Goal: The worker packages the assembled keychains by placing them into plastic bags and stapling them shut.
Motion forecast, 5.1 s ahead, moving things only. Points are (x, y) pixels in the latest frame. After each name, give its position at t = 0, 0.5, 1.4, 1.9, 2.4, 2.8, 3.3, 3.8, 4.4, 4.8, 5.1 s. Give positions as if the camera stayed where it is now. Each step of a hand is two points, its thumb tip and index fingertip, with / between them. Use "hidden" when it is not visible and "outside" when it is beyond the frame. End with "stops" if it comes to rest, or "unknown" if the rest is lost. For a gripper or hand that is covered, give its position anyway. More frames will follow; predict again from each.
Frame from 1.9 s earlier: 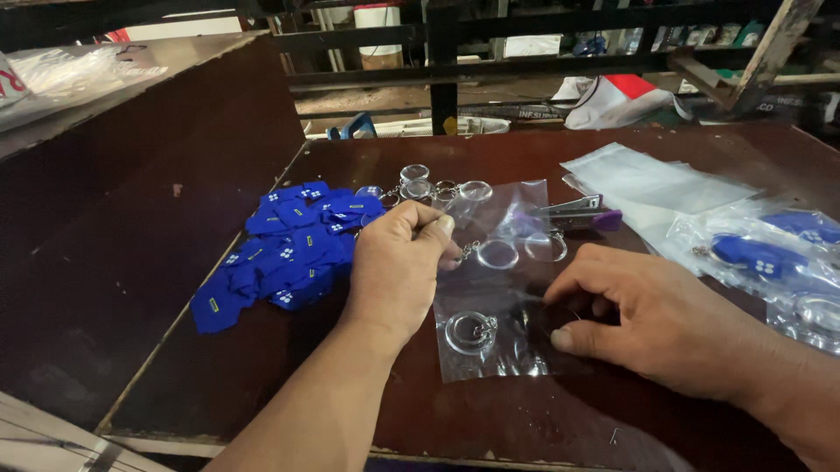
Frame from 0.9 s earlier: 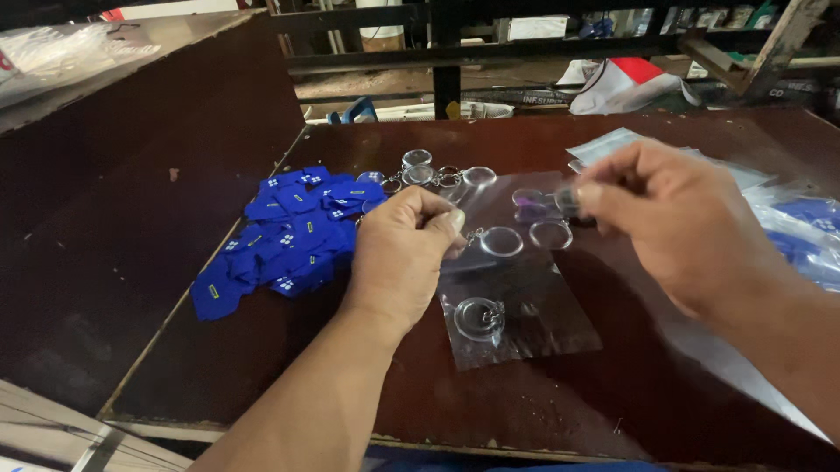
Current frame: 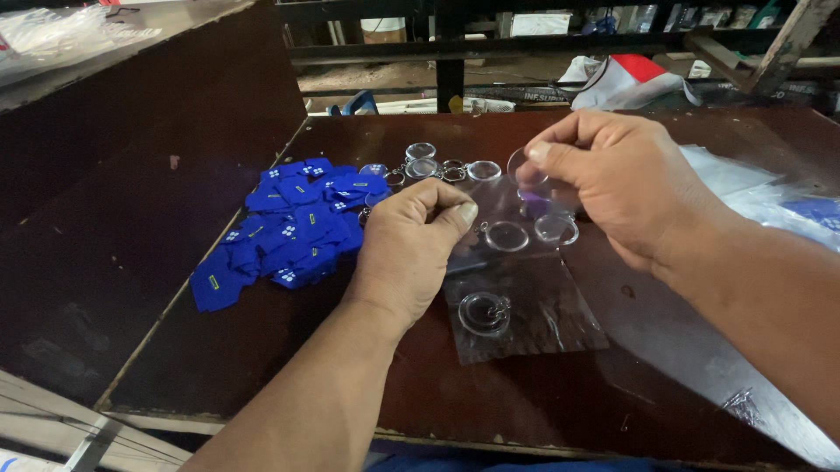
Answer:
clear acrylic disc: (528, 169) (527, 157) (531, 151) (537, 172) (544, 165) (535, 253) (557, 198) (579, 143) (534, 177) (535, 190) (535, 244)
right hand: (529, 148)/(528, 159) (533, 141)/(527, 147) (535, 145)/(536, 143) (536, 159)/(534, 168) (545, 146)/(545, 155) (559, 136)/(546, 146) (561, 315)/(550, 283) (583, 150)/(587, 130) (538, 171)/(537, 171) (538, 182)/(533, 183) (561, 137)/(546, 152)

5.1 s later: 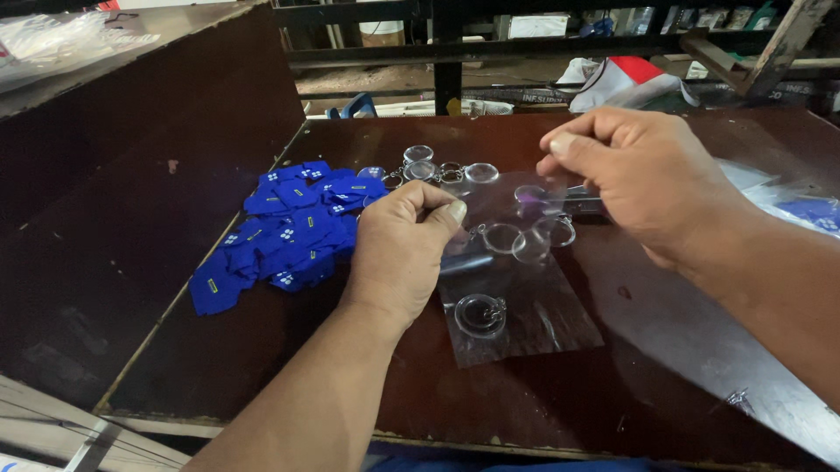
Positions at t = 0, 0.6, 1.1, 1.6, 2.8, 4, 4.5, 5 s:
clear plastic bag with keychain: (516, 270) (491, 247) (497, 257) (509, 266) (511, 266) (511, 267) (509, 261) (517, 266)
clear acrylic disc: (530, 246) (564, 282) (573, 289) (574, 170) (525, 150) (534, 174) (509, 243) (525, 260)
left hand: (463, 206)/(464, 215) (439, 193)/(443, 198) (448, 197)/(451, 207) (455, 204)/(457, 214) (461, 199)/(463, 217) (465, 206)/(465, 218) (459, 201)/(459, 210) (463, 198)/(471, 208)
right hand: (555, 140)/(539, 155) (560, 272)/(545, 247) (567, 298)/(575, 278) (585, 172)/(581, 171) (530, 136)/(528, 146) (539, 161)/(535, 171) (601, 176)/(569, 183) (546, 236)/(534, 226)

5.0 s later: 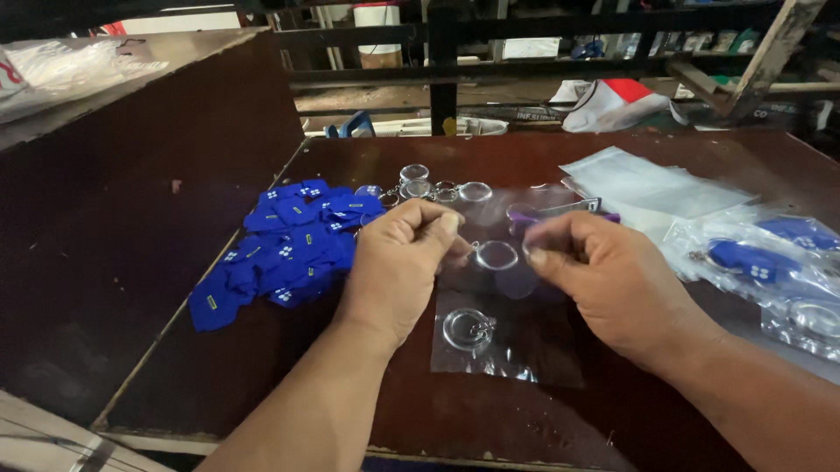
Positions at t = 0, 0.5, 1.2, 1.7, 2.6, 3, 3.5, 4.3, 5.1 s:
clear plastic bag with keychain: (508, 285) (513, 260) (510, 256) (512, 254) (512, 249) (525, 263) (530, 271) (526, 269) (514, 281)
clear acrylic disc: (516, 279) (518, 260) (519, 318) (525, 276) (507, 314) (530, 325) (550, 338) (543, 323) (520, 348)
left hand: (456, 220)/(463, 229) (469, 227)/(468, 259) (455, 216)/(467, 249) (470, 225)/(469, 238) (492, 298)/(494, 275) (494, 268)/(497, 294) (484, 242)/(490, 251) (432, 198)/(462, 216) (457, 226)/(455, 216)
right hand: (536, 255)/(524, 246) (551, 241)/(539, 231) (545, 253)/(526, 248) (547, 257)/(538, 254) (568, 222)/(559, 239) (565, 231)/(559, 226) (545, 251)/(542, 259) (553, 240)/(550, 248) (546, 254)/(546, 258)

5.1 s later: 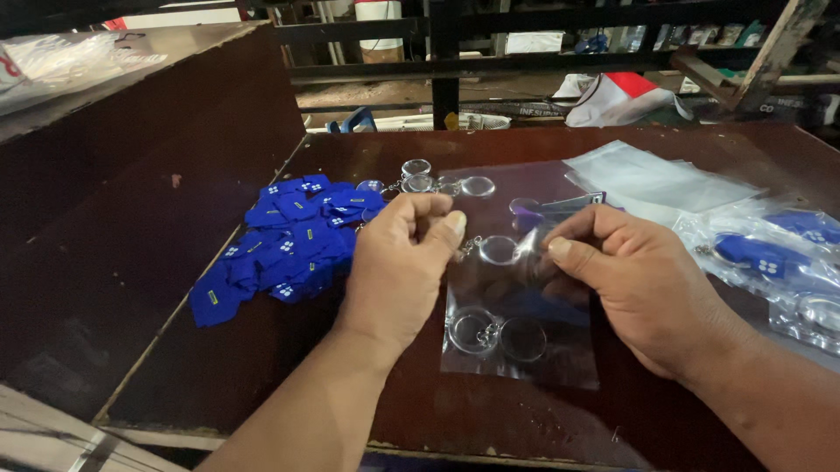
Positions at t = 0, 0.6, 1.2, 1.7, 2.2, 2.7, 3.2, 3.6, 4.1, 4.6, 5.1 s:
small blue fabric tie with white logo: hidden hidden hidden hidden hidden (263, 247) (362, 211) (433, 208) (429, 211) (430, 220) (432, 225)
left hand: (459, 218)/(457, 208) (282, 253)/(271, 244) (285, 255)/(282, 260) (273, 250)/(277, 247) (247, 254)/(280, 213) (282, 239)/(272, 237) (370, 223)/(368, 211) (433, 215)/(435, 212) (408, 210)/(420, 213) (420, 216)/(429, 211) (429, 232)/(425, 213)

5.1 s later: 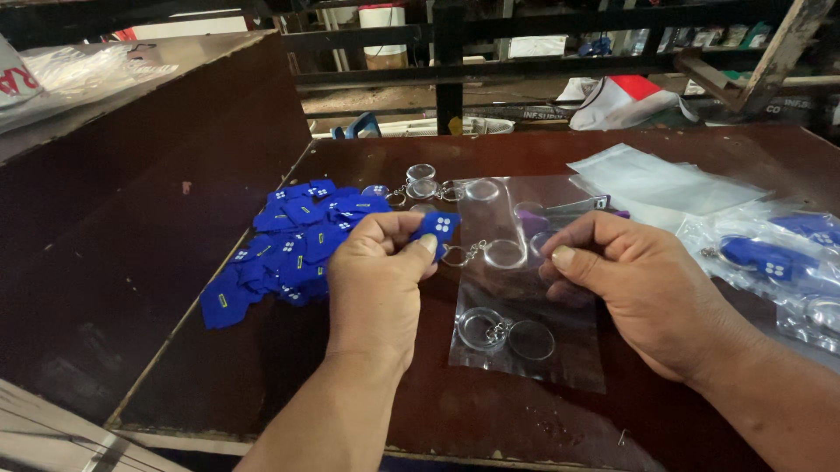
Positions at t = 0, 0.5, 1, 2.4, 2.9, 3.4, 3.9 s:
small blue fabric tie with white logo: (437, 232) (439, 238) (449, 243) (486, 224) (508, 244) (474, 214) (487, 234)
left hand: (433, 239)/(429, 220) (443, 243)/(449, 214) (456, 239)/(458, 231) (482, 240)/(477, 231) (502, 260)/(499, 257) (464, 234)/(463, 229) (473, 243)/(481, 235)
right hand: (556, 257)/(546, 257) (552, 263)/(539, 252) (549, 270)/(533, 254) (535, 272)/(517, 258) (534, 275)/(521, 262) (545, 272)/(526, 260) (540, 273)/(529, 262)

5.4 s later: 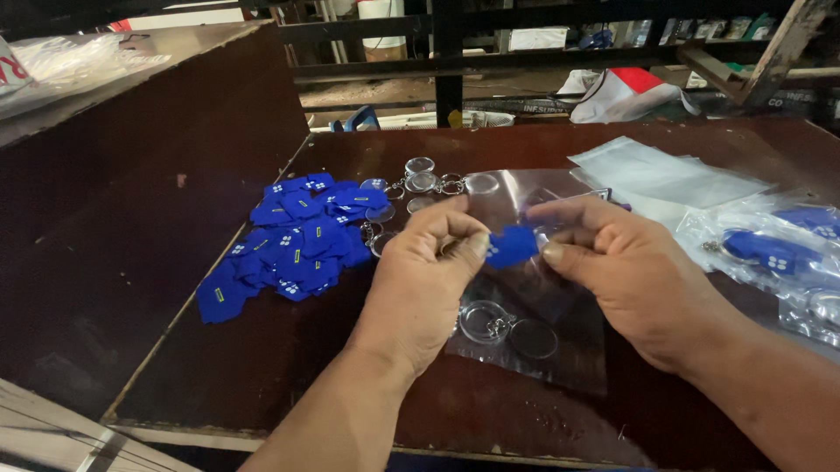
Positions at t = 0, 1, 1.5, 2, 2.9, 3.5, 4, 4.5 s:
clear plastic bag with keychain: (530, 278) (530, 298) (521, 284) (523, 254) (524, 269) (517, 278) (521, 279) (522, 285)
clear acrylic disc: (534, 338) (537, 361) (530, 341) (539, 317) (534, 329) (527, 330) stops
small blue fabric tie with white logo: (511, 246) (509, 276) (542, 237) (553, 223) (534, 245) (527, 258) (558, 222) (559, 139)
left hand: (486, 243)/(493, 241) (501, 259)/(506, 267) (473, 255)/(487, 201) (493, 220)/(491, 200) (471, 212)/(479, 213) (454, 207)/(460, 214) (461, 220)/(466, 214) (468, 221)/(474, 220)
right hand: (543, 252)/(522, 215) (526, 278)/(513, 256) (564, 242)/(557, 235) (580, 231)/(569, 218) (558, 247)/(550, 247) (548, 258)/(543, 258) (578, 229)/(570, 221) (576, 136)/(573, 140)

